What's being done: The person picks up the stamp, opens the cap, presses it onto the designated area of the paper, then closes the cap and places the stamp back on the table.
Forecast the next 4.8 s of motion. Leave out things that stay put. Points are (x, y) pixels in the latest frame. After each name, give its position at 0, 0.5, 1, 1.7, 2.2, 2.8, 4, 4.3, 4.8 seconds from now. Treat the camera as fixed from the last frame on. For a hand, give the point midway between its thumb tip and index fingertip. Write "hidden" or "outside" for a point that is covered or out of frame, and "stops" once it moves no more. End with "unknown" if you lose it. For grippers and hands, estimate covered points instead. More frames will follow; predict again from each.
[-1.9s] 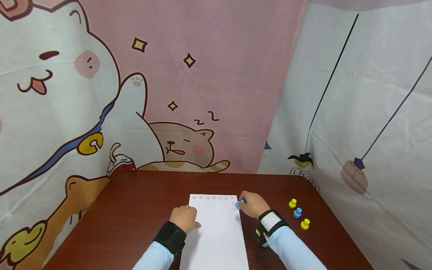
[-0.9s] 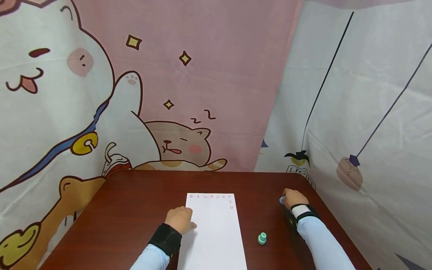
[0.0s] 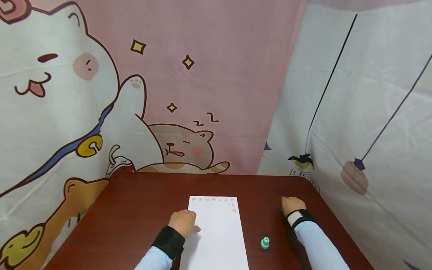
mint green stamp: (265, 242) (265, 242) (265, 242) (265, 242) (265, 242) (263, 241) (236, 218) (228, 217) (219, 216)
mint green stamp cap: (265, 246) (265, 246) (265, 246) (265, 246) (265, 246) hidden (233, 219) (224, 218) (215, 218)
left hand: (197, 228) (197, 227) (197, 227) (196, 228) (196, 228) (197, 228) (204, 225) (207, 223) (214, 222)
right hand: (289, 210) (288, 207) (286, 200) (266, 210) (260, 229) (266, 245) (237, 220) (229, 219) (220, 218)

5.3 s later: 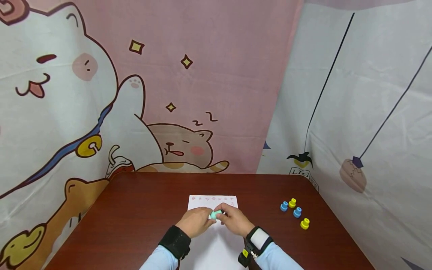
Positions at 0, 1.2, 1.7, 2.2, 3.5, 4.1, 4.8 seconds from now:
mint green stamp: (217, 214) (237, 203) (235, 209) (234, 213) (234, 213) (235, 204) (216, 209)
right hand: (217, 216) (238, 204) (237, 214) (237, 216) (236, 217) (235, 206) (217, 210)

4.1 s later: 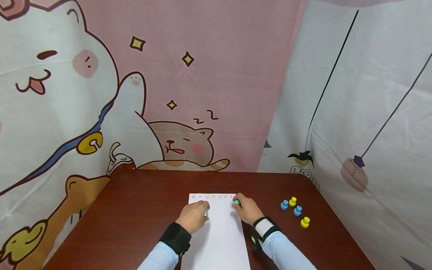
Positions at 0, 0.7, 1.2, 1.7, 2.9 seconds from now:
mint green stamp: (236, 202) (216, 207) (215, 208) (215, 208) hidden
left hand: (210, 216) (212, 215) (213, 215) (214, 215) (197, 225)
right hand: (235, 204) (218, 209) (215, 209) (216, 209) (291, 211)

